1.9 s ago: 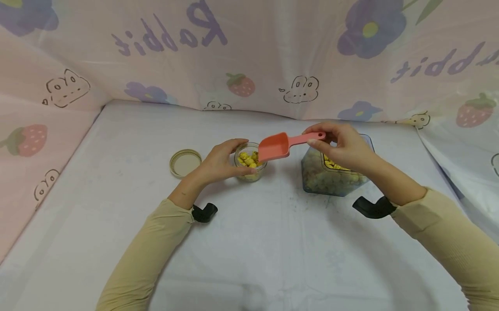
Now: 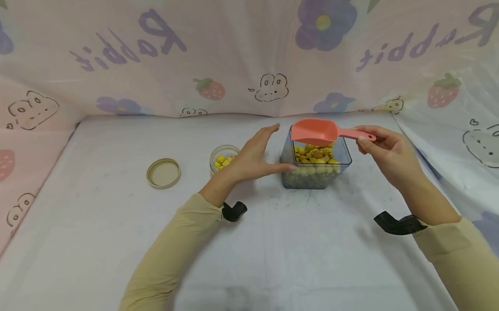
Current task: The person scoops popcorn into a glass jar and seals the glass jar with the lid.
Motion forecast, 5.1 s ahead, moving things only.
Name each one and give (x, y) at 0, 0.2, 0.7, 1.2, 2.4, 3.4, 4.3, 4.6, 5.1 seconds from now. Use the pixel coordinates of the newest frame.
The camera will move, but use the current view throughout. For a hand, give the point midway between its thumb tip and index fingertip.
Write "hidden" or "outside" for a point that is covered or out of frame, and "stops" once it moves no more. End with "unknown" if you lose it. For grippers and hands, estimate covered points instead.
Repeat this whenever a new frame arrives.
pink plastic scoop: (324, 132) (333, 132) (336, 132) (343, 129) (326, 146) (319, 150) (325, 146) (327, 144) (333, 140)
left hand: (289, 145) (296, 146) (302, 146) unknown
right hand: (359, 135) (369, 131) (369, 121) (367, 114) (345, 132) (343, 145) (354, 144) (359, 145) (365, 143)

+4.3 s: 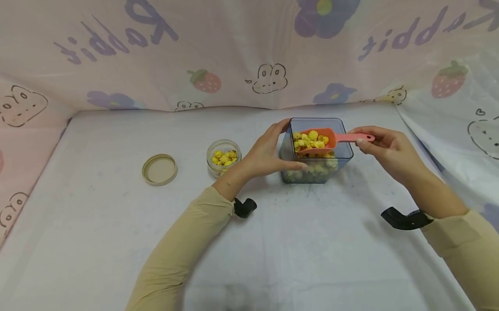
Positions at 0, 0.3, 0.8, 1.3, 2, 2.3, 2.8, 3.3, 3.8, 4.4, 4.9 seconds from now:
pink plastic scoop: (326, 140) (328, 138) (335, 134) (332, 128) (306, 116) (284, 117) (253, 124) (250, 129) (251, 135) (247, 140) (254, 133)
right hand: (356, 137) (361, 139) (368, 137) (366, 132) (343, 117) (320, 116) (286, 120) (281, 122) (280, 124) (273, 130) (284, 123)

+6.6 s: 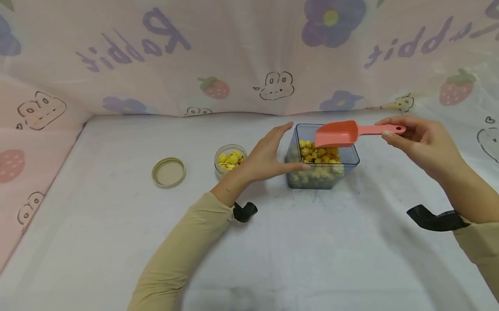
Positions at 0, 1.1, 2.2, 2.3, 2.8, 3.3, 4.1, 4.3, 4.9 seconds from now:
pink plastic scoop: (347, 133) (331, 141) (329, 147) (328, 147) (330, 145) (335, 137) (312, 128) (302, 127) (274, 131)
left hand: (303, 143) (310, 144) (309, 144) (310, 144) (309, 145) (308, 142) (279, 135) (261, 135) (238, 148)
right hand: (385, 130) (359, 132) (357, 142) (359, 143) (364, 147) (370, 140) (349, 130) (339, 128) (308, 130)

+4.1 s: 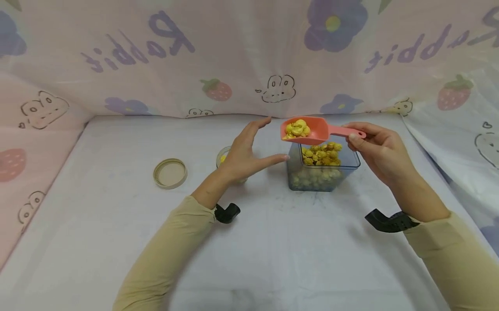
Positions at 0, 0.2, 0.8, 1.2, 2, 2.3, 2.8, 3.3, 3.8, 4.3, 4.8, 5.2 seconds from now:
pink plastic scoop: (314, 130) (304, 130) (276, 133) (262, 136) (257, 141) (256, 143) (257, 146) (256, 146) (261, 143) (267, 141) (283, 132) (300, 132)
left hand: (281, 137) (263, 136) (240, 149) (234, 155) (232, 159) (233, 159) (232, 159) (232, 159) (232, 159) (232, 159) (237, 152) (248, 148)
right hand: (350, 133) (340, 131) (310, 132) (293, 131) (286, 133) (284, 135) (283, 138) (282, 138) (288, 134) (297, 134) (317, 129) (335, 132)

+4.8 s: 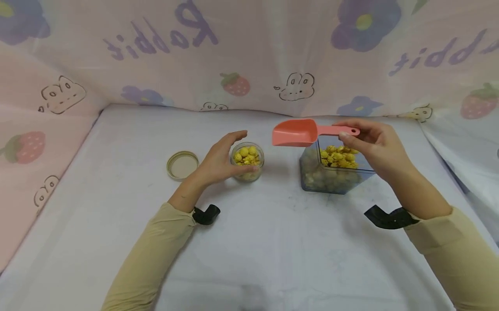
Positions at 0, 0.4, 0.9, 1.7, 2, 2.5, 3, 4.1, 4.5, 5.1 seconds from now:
pink plastic scoop: (305, 132) (322, 133) (349, 134) (357, 143) (351, 146) (345, 153) (340, 155) stops
left hand: (254, 150) (266, 146) (293, 145) (321, 146) (324, 148) unknown
right hand: (339, 131) (359, 135) (388, 137) (392, 145) (386, 145) (372, 150) (366, 151) (367, 137) (350, 134) (300, 139)

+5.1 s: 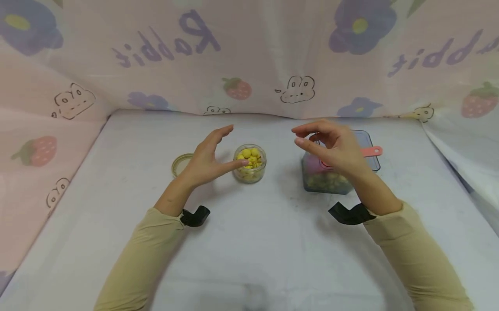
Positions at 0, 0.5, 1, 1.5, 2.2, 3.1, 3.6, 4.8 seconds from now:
left hand: (241, 145) (228, 152) (232, 157) (237, 159) (238, 159) (230, 159) (210, 161) (197, 165)
right hand: (300, 139) (270, 152) (264, 156) (265, 156) (258, 157) (253, 158) stops

